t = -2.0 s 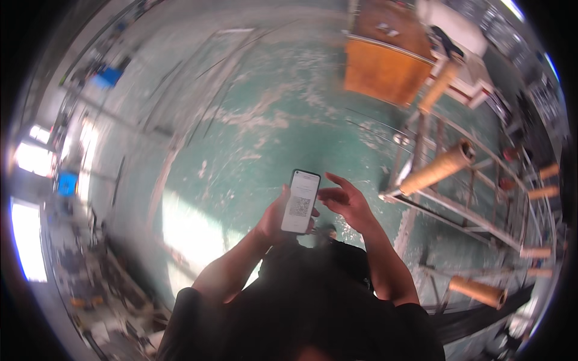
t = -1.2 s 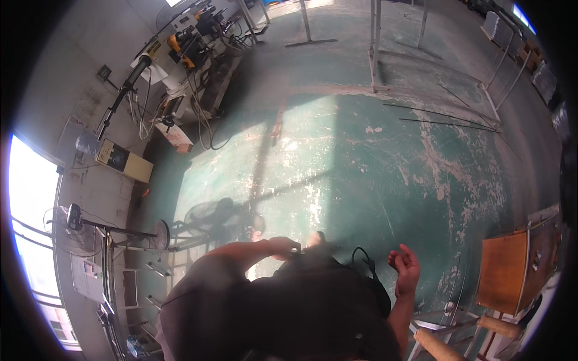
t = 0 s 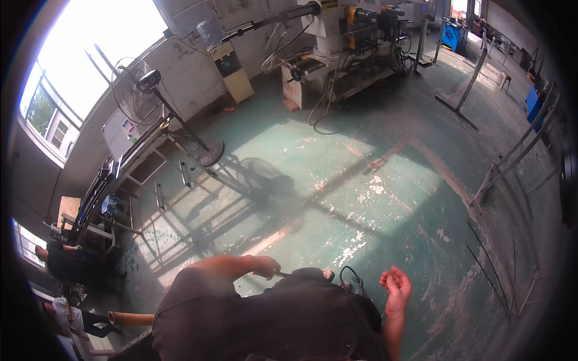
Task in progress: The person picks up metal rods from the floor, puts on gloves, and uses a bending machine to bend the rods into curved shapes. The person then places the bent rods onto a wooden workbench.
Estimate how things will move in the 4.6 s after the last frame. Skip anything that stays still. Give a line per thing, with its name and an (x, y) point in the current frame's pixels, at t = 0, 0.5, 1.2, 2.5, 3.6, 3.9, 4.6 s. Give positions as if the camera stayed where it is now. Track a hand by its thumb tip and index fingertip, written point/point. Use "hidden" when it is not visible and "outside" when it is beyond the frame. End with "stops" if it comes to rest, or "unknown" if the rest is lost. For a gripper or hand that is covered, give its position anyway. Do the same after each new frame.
left hand: (266, 280)/(276, 275) (287, 282)/(295, 269) (275, 242)/(280, 243) (252, 159)/(253, 157) (399, 199)/(402, 202) (447, 244)/(447, 246) (520, 300)/(516, 303)
right hand: (389, 276)/(392, 268) (371, 254)/(372, 247) (348, 204)/(350, 199) (296, 98)/(297, 97) (410, 198)/(435, 204) (508, 290)/(501, 333) unknown

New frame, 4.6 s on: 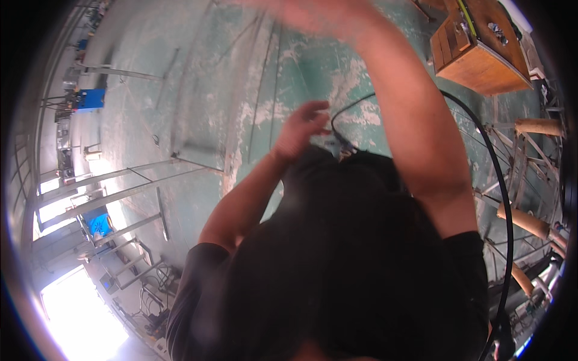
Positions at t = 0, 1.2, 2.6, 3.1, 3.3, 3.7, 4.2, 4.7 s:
bunch of thin metal rods: (266, 77) (266, 77) (266, 77) (304, 53) (308, 37) (303, 38) (314, 29) (324, 26)
left hand: (324, 116)/(327, 107) outside outside outside outside outside outside outside
right hand: (251, 12)/(251, 4) outside outside (296, 10)/(296, 11) outside outside outside outside

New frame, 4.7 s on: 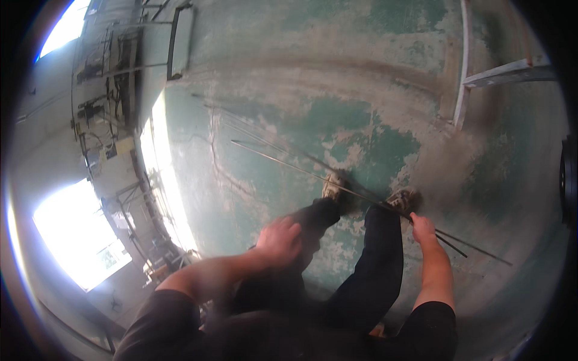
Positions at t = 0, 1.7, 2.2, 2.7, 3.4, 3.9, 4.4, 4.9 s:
bunch of thin metal rods: (341, 185) (108, 291) (96, 289) (121, 287) (174, 302) (203, 250) (189, 243) (202, 253)
left hand: (298, 240)/(295, 233) (96, 341)/(98, 341) (98, 351)/(104, 352) (112, 345)/(116, 345) (157, 339)/(157, 340) (196, 262)/(194, 261) (188, 251)/(189, 250) (197, 293)/(198, 294)
right hand: (411, 223)/(413, 218) (192, 279)/(196, 274) (199, 261)/(202, 257) (200, 281)/(205, 274) (182, 229)/(181, 220) (135, 166)/(131, 158) (120, 174)/(115, 168) (161, 225)/(158, 218)

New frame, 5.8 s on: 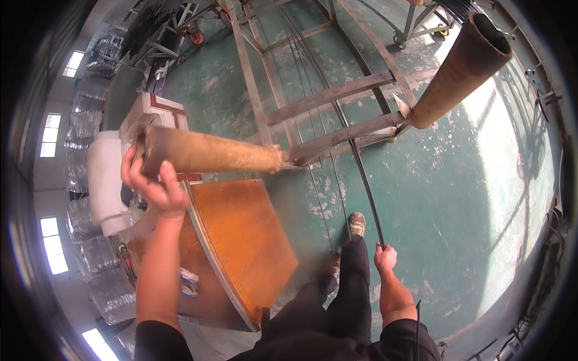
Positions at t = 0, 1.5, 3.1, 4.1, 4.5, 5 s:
bunch of thin metal rods: (349, 137) (374, 132) stops
left hand: (166, 161)/(143, 152) (192, 175)/(164, 156) (388, 305)/(390, 294) (385, 300)/(387, 290) (380, 298)/(382, 289) (385, 295)/(386, 287)

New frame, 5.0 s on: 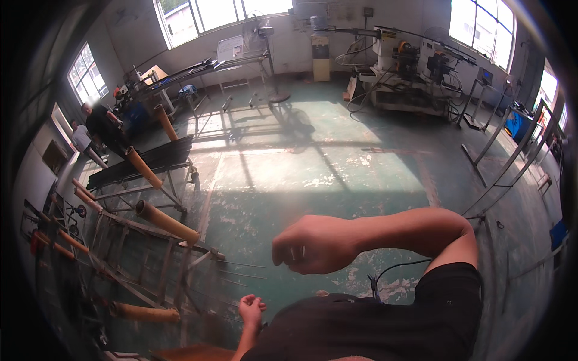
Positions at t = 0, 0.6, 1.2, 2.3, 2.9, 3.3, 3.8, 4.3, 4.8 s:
left hand: (257, 299)/(252, 296) (260, 309)/(255, 306) (259, 304)/(256, 301) (266, 300)/(263, 297) (279, 268)/(277, 264) (277, 274)/(273, 269) outside outside outside
right hand: (300, 267)/(284, 262) (308, 304)/(302, 302) (285, 318)/(279, 317) (282, 325)/(282, 319) (313, 316)/(309, 313) (337, 291)/(329, 291) (278, 327)/(280, 322) outside outside

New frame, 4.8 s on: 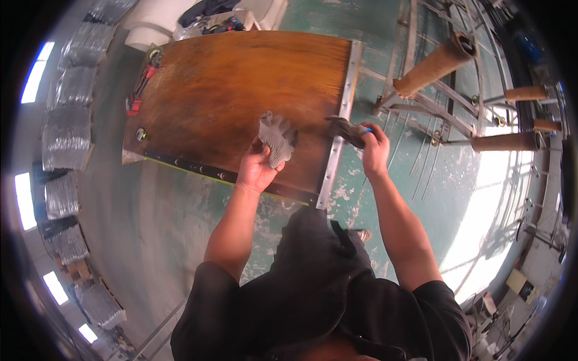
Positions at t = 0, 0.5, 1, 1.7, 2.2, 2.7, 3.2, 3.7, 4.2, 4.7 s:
grey work glove: (275, 138) (439, 226) (462, 270) (480, 292) (489, 298) (498, 302) (499, 320) (501, 324) (499, 319) (505, 316)
grey work glove with blue cuff: (349, 132) (421, 260) (446, 283) (466, 291) (483, 299) (493, 310) (499, 317) (502, 320) hidden hidden
left hand: (266, 145)/(267, 129) (425, 218)/(422, 215) (449, 260)/(449, 253) (479, 275)/(482, 276) (485, 280)/(485, 279) (492, 290)/(491, 293) (492, 311)/(491, 311) (497, 313)/(494, 316) (491, 316)/(489, 314) (496, 315)/(495, 315)
right hand: (364, 133)/(358, 126) (419, 236)/(424, 228) (446, 268)/(449, 267) (476, 282)/(473, 279) (490, 291)/(489, 287) (494, 296)/(491, 296) (504, 309)/(502, 309) (504, 318)/(500, 317) (495, 320)/(495, 320) (501, 316)/(500, 317)

